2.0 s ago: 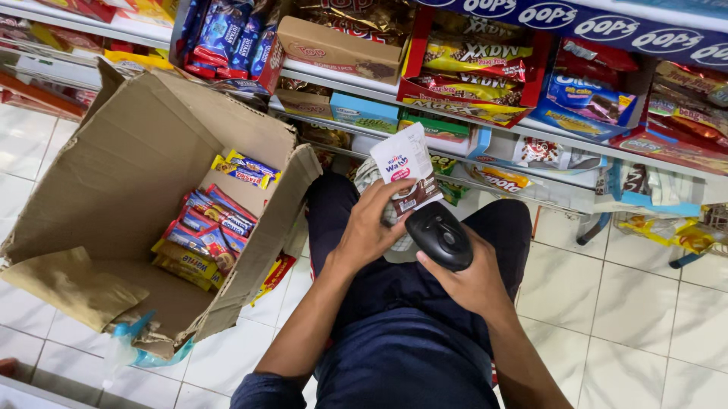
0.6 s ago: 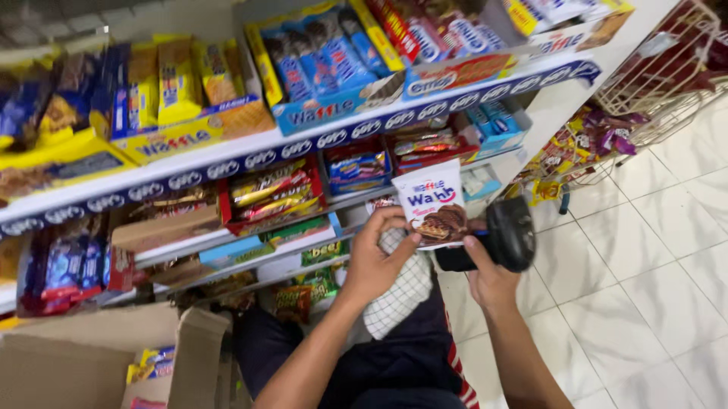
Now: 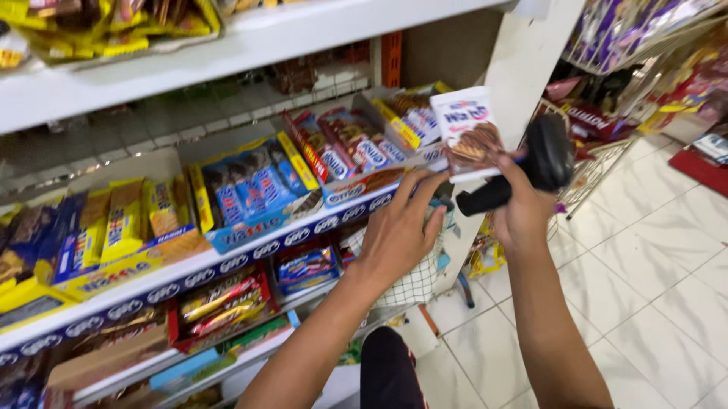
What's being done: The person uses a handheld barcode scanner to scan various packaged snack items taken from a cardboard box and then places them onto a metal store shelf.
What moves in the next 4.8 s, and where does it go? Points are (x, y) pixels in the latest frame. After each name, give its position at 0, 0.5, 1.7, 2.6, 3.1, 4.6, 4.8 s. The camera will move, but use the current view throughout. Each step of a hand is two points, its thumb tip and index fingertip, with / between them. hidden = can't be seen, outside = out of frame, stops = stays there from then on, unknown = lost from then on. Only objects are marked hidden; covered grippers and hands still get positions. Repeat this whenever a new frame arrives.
black handheld barcode scanner: (544, 156) (498, 115) (283, 370) outside outside outside outside
white Waffle Wahh packet: (468, 133) (439, 117) hidden hidden hidden hidden hidden
white and green checkered cloth: (407, 273) (430, 253) outside outside outside outside outside
left hand: (441, 212)/(441, 175) (456, 190)/(455, 148) outside outside outside outside outside
right hand: (503, 162)/(518, 154) (469, 132)/(474, 125) (279, 403)/(264, 374) outside outside outside outside

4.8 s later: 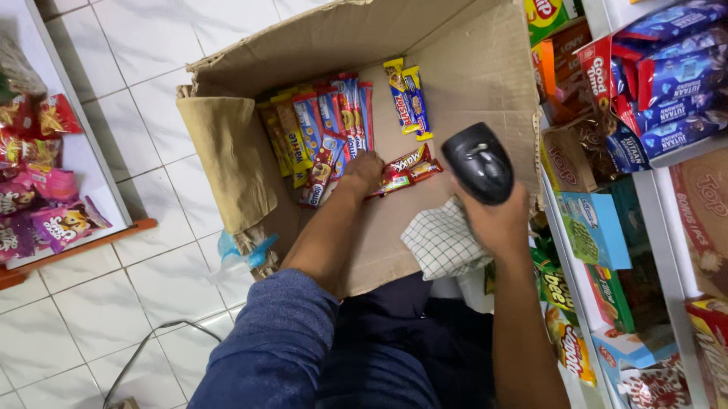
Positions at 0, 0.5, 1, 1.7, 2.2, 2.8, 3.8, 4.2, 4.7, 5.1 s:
black handheld barcode scanner: (478, 164) (558, 201) (526, 255) (523, 346) (475, 354) (484, 378) (481, 376) (478, 377) (496, 375) (504, 393)
white and green checkered cloth: (444, 240) (450, 241) (457, 234) (468, 324) (444, 348) (449, 367) (446, 376) (441, 377) (458, 363) (462, 376)
red Beng-Beng snack bar: (383, 175) (396, 178) (422, 240) (448, 324) (459, 351) (482, 379) (468, 368) (460, 360) (468, 363) (469, 385)
red Beng-Beng snack bar: hidden (371, 186) (373, 215) (415, 284) (428, 314) (450, 321) (442, 312) (459, 323) (479, 335) (480, 357)
left hand: (378, 177)/(379, 169) (413, 153)/(401, 137) (427, 189)/(423, 167) (457, 274)/(457, 255) (455, 324)/(458, 312) (468, 337)/(481, 322) (469, 332)/(472, 309) (464, 327)/(469, 310) (469, 336)/(473, 320) (471, 371)/(474, 346)
right hand: (451, 185)/(467, 172) (510, 206)/(531, 190) (485, 240)/(502, 240) (459, 343)/(496, 318) (445, 352)/(463, 345) (453, 368)/(471, 364) (451, 370)/(466, 362) (447, 368)/(462, 363) (463, 361)/(496, 355) (469, 379)/(505, 373)

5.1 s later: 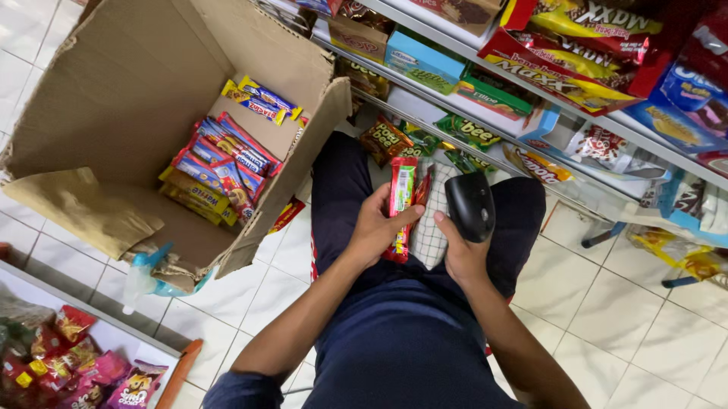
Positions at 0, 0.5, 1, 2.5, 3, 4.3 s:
black handheld barcode scanner: (470, 206) (472, 228) (465, 204) (367, 93) (327, 128) (416, 164)
white and green checkered cloth: (431, 222) (432, 238) (419, 219) (275, 146) (284, 168) (300, 155)
red Beng-Beng snack bar: (400, 209) (382, 214) (385, 211) (201, 202) (205, 191) (331, 206)
red Beng-Beng snack bar: (422, 193) (411, 219) (409, 187) (226, 183) (222, 166) (374, 186)
left hand: (421, 208)/(414, 191) (401, 210)/(393, 191) (408, 216)/(399, 192) (220, 194)/(209, 166) (222, 178)/(212, 157) (354, 201)/(345, 177)
right hand: (437, 219)/(459, 191) (436, 246)/(448, 220) (437, 218)/(446, 195) (340, 138)/(331, 94) (314, 167)/(317, 137) (380, 196)/(393, 163)

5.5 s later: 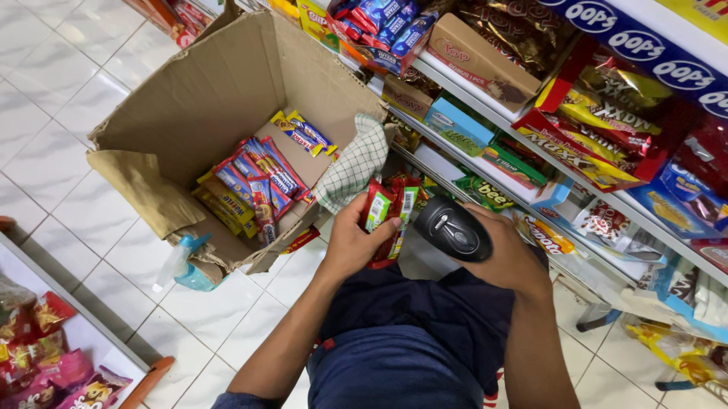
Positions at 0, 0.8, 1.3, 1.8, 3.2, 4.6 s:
black handheld barcode scanner: (453, 228) (446, 235) (475, 211) (526, 211) (721, 303) (548, 194)
red Beng-Beng snack bar: (375, 216) (401, 210) (414, 220) (435, 209) (551, 235) (397, 170)
red Beng-Beng snack bar: (400, 218) (413, 201) (443, 232) (478, 224) (640, 262) (474, 174)
left hand: (398, 221)/(392, 205) (406, 225)/(392, 207) (420, 244)/(443, 230) (466, 218)/(456, 177) (588, 208)/(591, 205) (424, 142)/(424, 141)
right hand: (451, 254)/(450, 214) (438, 256)/(446, 221) (469, 228)/(457, 217) (484, 250)/(509, 199) (651, 300)/(673, 285) (509, 205)/(531, 182)

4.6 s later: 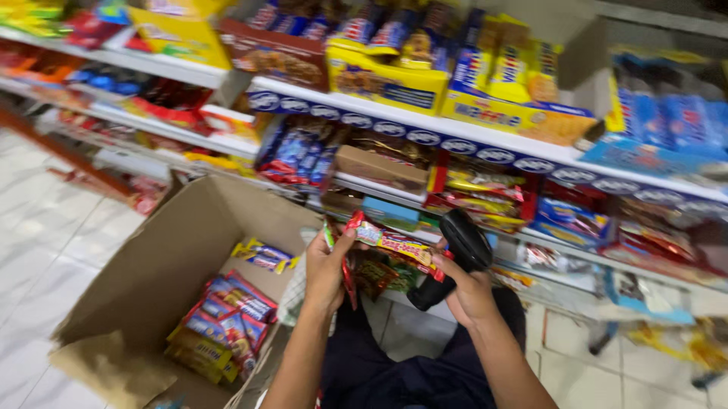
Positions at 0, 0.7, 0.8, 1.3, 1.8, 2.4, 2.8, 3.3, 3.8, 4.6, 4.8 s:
black handheld barcode scanner: (464, 242) (579, 281) (593, 290) (634, 329) (697, 370) (725, 363) outside outside outside outside (721, 341)
red Beng-Beng snack bar: (339, 259) (424, 272) (434, 275) (464, 289) (458, 280) (560, 285) (608, 286) (597, 308) (610, 314) (651, 266) (660, 258)
red Beng-Beng snack bar: (398, 245) (492, 266) (504, 273) (539, 299) (657, 327) (642, 300) (678, 308) (661, 270) (666, 252) stops
red Beng-Beng display carton: (660, 244) (660, 244) (660, 244) (660, 244) (660, 244) (660, 244) (662, 249) (675, 267) (701, 277) (664, 257) (662, 250)
left hand: (353, 231)/(354, 230) (451, 253)/(448, 253) (460, 256)/(458, 257) (503, 271)/(497, 271) (496, 291)/(492, 284) (575, 302)/(595, 269) (625, 301)/(640, 270) (616, 328)/(634, 297) (654, 337)/(663, 305) (679, 324)/(678, 276) (674, 314)/(680, 266)
right hand: (437, 260)/(448, 236) (539, 286)/(554, 263) (555, 296)/(562, 274) (583, 330)/(604, 313) (672, 367)/(669, 351) (678, 347)/(688, 339) (726, 364)/outside (718, 309)/outside (711, 336)/outside (690, 329)/(713, 324) (682, 322)/(704, 317)

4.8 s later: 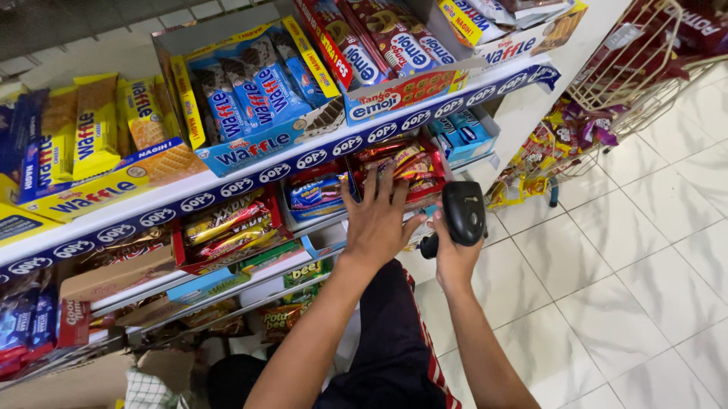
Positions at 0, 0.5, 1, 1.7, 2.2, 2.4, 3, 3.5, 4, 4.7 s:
black handheld barcode scanner: (463, 212) (423, 228) (219, 355) outside outside outside outside outside outside (115, 400)
left hand: (422, 218)/(403, 181) (389, 243)/(382, 210) (207, 393)/(183, 377) outside outside outside (186, 393)/(169, 400) (184, 383)/(178, 390) (165, 395)/(164, 397) outside
right hand: (436, 216)/(447, 202) (399, 235)/(408, 217) (213, 386)/(217, 368) outside outside outside outside outside outside outside/(108, 400)

